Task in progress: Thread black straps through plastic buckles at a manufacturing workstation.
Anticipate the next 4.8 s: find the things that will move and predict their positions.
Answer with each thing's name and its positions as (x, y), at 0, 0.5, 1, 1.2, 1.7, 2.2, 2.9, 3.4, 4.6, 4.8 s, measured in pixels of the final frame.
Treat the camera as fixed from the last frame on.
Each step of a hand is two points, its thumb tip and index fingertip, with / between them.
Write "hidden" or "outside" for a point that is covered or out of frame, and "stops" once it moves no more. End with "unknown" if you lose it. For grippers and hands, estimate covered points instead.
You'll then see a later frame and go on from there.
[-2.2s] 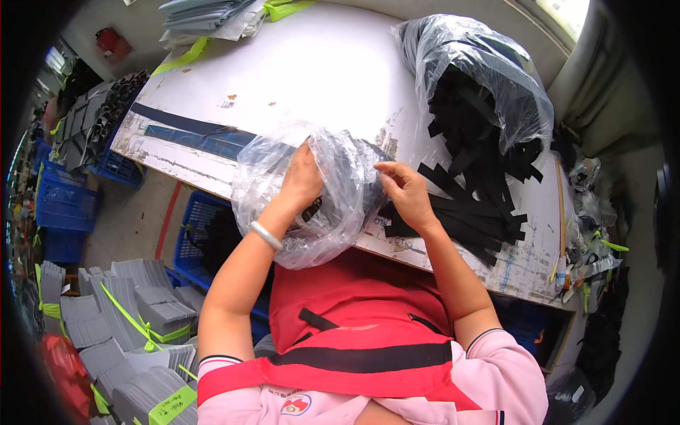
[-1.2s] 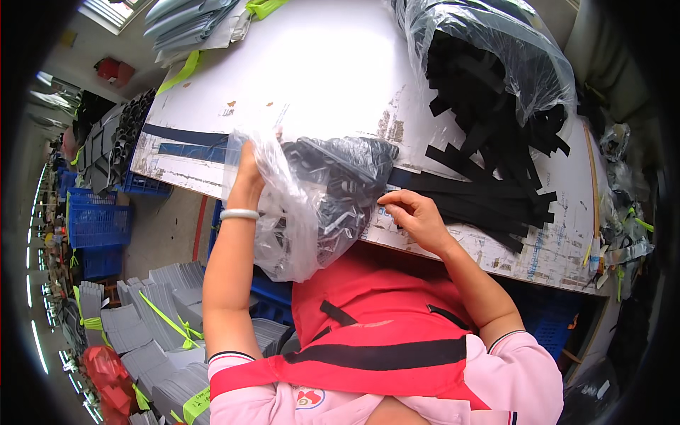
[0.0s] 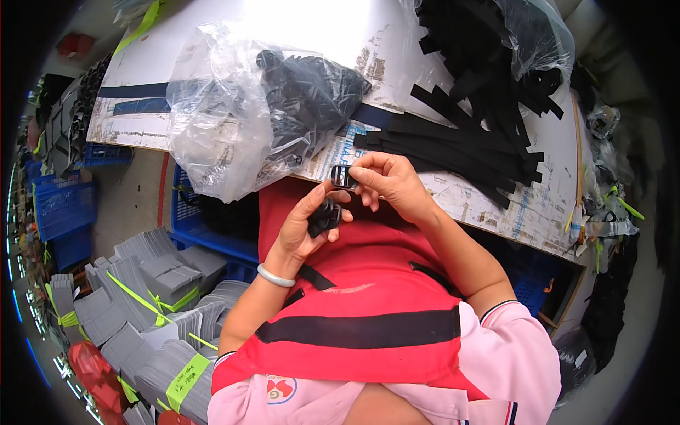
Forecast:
handful of black buckles: (323, 218) (321, 227) (320, 202) (322, 205) (324, 219) (323, 225) (313, 216) (308, 226) (306, 231) (316, 228)
black plastic buckle: (342, 176) (334, 195) (342, 180) (347, 187) (347, 197) (345, 190) (338, 189) (340, 209) hidden hidden
black webbing strap: hidden (424, 133) (418, 175) (387, 230) (372, 217) (358, 209) (345, 212) (340, 224) hidden hidden
left hand: (327, 191)/(341, 180) (333, 198)/(339, 203) (342, 192)/(345, 189) (344, 200)/(343, 193) (346, 209)/(345, 196) (331, 194)/(337, 189) (329, 194)/(332, 191) (328, 211)/(331, 204) (321, 215)/(325, 208) (326, 211)/(331, 206)
right hand: (355, 170)/(351, 175) (408, 133)/(408, 120) (375, 195)/(375, 187) (360, 198)/(362, 211) (356, 188)/(349, 181) (358, 215)/(356, 209) (353, 214)/(360, 218) (345, 204)/(346, 216) (341, 194)/(341, 196) (413, 113)/(417, 96)

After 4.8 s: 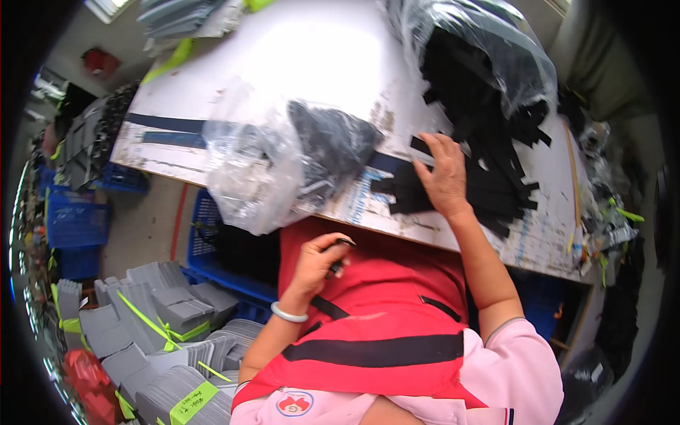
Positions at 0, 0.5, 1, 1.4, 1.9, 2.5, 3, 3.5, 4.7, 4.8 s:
handful of black buckles: (337, 261) (329, 254) (325, 245) (328, 247) (329, 249) (327, 252) (335, 260) (325, 256) (312, 260) (311, 261)
black plastic buckle: (345, 242) (336, 219) (348, 221) (347, 222) (347, 226) (347, 228) (346, 230) (350, 235) hidden hidden
black webbing strap: (441, 161) (442, 180) (398, 276) (385, 275) (377, 270) (374, 266) (355, 248) (356, 253) hidden hidden
left hand: (346, 247)/(351, 242) (330, 223)/(342, 225) (347, 236)/(348, 230) (344, 235)/(343, 226) (343, 237)/(342, 228) (346, 237)/(344, 230) (340, 233)/(347, 230) (346, 245)/(347, 235) (316, 266)/(316, 250) (332, 254)/(331, 235)
right hand: (421, 159)/(424, 143) (445, 174)/(437, 151) (360, 225)/(360, 237) (359, 218)/(357, 230) (356, 220)/(352, 206) (354, 224)/(345, 226) (363, 241)/(359, 236) (356, 240)/(355, 227) (312, 265)/(308, 267) (326, 253)/(325, 255)

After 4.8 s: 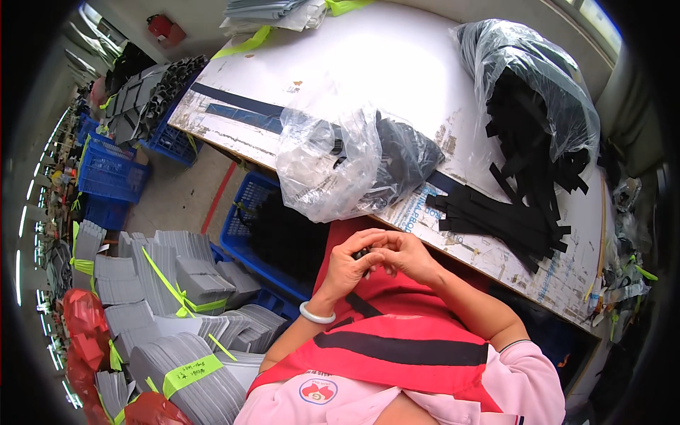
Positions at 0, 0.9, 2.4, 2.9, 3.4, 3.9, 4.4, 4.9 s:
handful of black buckles: (360, 255) (378, 271) (385, 250) (386, 252) (377, 250) (382, 256) (370, 252) (254, 254)
black plastic buckle: hidden (393, 253) (403, 233) (404, 236) (402, 234) (399, 235) (397, 250) hidden
black webbing strap: (507, 187) (510, 188) (409, 276) (415, 280) (417, 272) (406, 252) (398, 261) hidden
left hand: (382, 252)/(383, 235) (387, 247)/(389, 259) (398, 242)/(398, 234) (400, 246)/(400, 238) (397, 247)/(397, 238) (395, 236)/(399, 234) (391, 251)/(395, 244) (251, 239)/(251, 228)
right hand: (375, 251)/(373, 253) (500, 177)/(503, 168) (413, 231)/(411, 232) (416, 226)/(410, 215) (411, 233)/(404, 231) (412, 245)/(410, 239) (405, 245)/(402, 254) (482, 200)/(483, 190)

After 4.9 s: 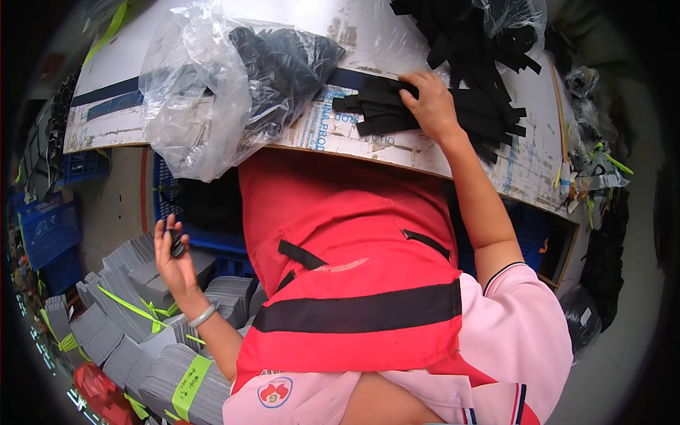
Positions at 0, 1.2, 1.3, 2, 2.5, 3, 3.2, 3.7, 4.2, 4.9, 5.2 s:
handful of black buckles: (175, 244) (286, 191) (286, 192) (290, 211) (296, 202) (282, 229) (193, 255) (270, 220) (282, 217) (281, 225) (283, 224)
black plastic buckle: hidden (298, 167) (299, 168) (300, 174) (304, 169) (303, 215) (190, 231) hidden hidden hidden hidden
black webbing strap: (414, 90) (354, 210) (354, 211) (348, 219) (320, 188) (306, 192) (253, 227) hidden hidden hidden hidden
black plastic buckle: hidden hidden hidden hidden hidden hidden hidden (271, 189) (285, 187) (280, 204) (281, 203)
black webbing strap: hidden hidden hidden hidden hidden hidden hidden hidden (375, 107) (321, 215) (322, 214)
left hand: (164, 232)/(161, 219) (307, 183)/(306, 178) (306, 184)/(305, 177) (292, 178)/(305, 179) (301, 177)/(302, 167) (289, 214)/(295, 210) (181, 236)/(182, 225) (268, 191)/(269, 186) (281, 188)/(285, 178) (272, 206)/(283, 184) (274, 200)/(287, 180)
right hand: (406, 90)/(403, 79) (309, 175)/(312, 183) (309, 174)/(313, 182) (312, 175)/(307, 176) (317, 178)/(314, 165) (317, 170)/(320, 178) (379, 109)/(381, 100) (393, 92)/(380, 80) (357, 119)/(358, 107) (297, 198)/(304, 211) (299, 195)/(305, 209)

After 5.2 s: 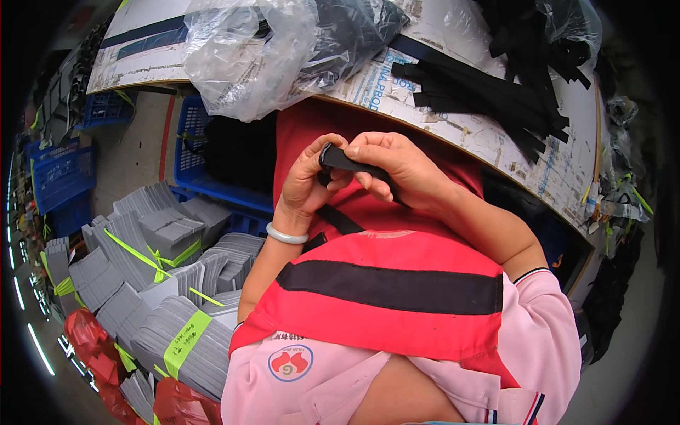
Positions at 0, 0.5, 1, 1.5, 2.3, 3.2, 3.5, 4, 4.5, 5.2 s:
handful of black buckles: (324, 177) (324, 164) (331, 177) (322, 159) (209, 196) hidden hidden hidden hidden hidden
black plastic buckle: (326, 155) (341, 138) (345, 139) (350, 136) hidden hidden hidden hidden hidden hidden
black webbing strap: (372, 172) (374, 165) (386, 182) (362, 158) hidden hidden hidden hidden hidden hidden
black plastic buckle: hidden hidden hidden hidden hidden (329, 131) (334, 137) (342, 135) (342, 137) (334, 157)
black webbing strap: hidden hidden hidden hidden (453, 74) (370, 164) (368, 159) (366, 160) (354, 155) (337, 174)
left hand: (319, 150)/(337, 132) (336, 134)/(344, 121) (337, 143)/(349, 142) (346, 144)/(347, 136) (204, 186)/(201, 173) (332, 142)/(329, 121) (337, 144)/(338, 132) (333, 137)/(339, 130) (337, 147)/(337, 135) (324, 161)/(325, 152)
right hand: (352, 148)/(354, 164) (352, 133)/(340, 131) (356, 152)/(351, 146) (358, 144)/(356, 128) (439, 72)/(443, 65) (350, 134)/(348, 143) (349, 125)/(341, 126) (356, 149)/(354, 141) (356, 137)/(351, 133) (340, 142)/(344, 157)

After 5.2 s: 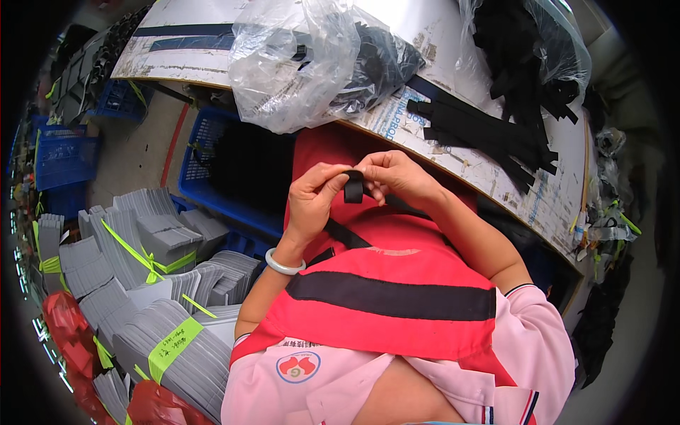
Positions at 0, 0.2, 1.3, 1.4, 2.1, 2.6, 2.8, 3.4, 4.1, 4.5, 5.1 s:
black plastic buckle: (354, 176) (254, 193) hidden hidden hidden hidden hidden hidden hidden hidden hidden
black webbing strap: (355, 192) (296, 210) hidden hidden hidden hidden hidden hidden hidden hidden hidden
handful of black buckles: hidden hidden hidden hidden (349, 150) (362, 195) (365, 201) (358, 179) (365, 170) (362, 172) (354, 179)
black plastic buckle: hidden hidden hidden hidden hidden (388, 155) (379, 166) (377, 152) (386, 152) (383, 151) (377, 148)
black webbing strap: hidden hidden hidden hidden hidden hidden hidden (459, 135) (417, 193) (411, 182) (390, 164)
left hand: (345, 179)/(346, 172) (245, 198)/(243, 182) (349, 32)/(341, 30) (333, 25)/(326, 23) (345, 116)/(361, 114) (366, 164)/(380, 164) (374, 175)/(380, 173) (380, 161)/(380, 158) (380, 164)/(382, 152) (377, 164)/(377, 154) (370, 152)/(371, 149)
right hand: (360, 164)/(362, 178) (378, 140)/(377, 149) unknown

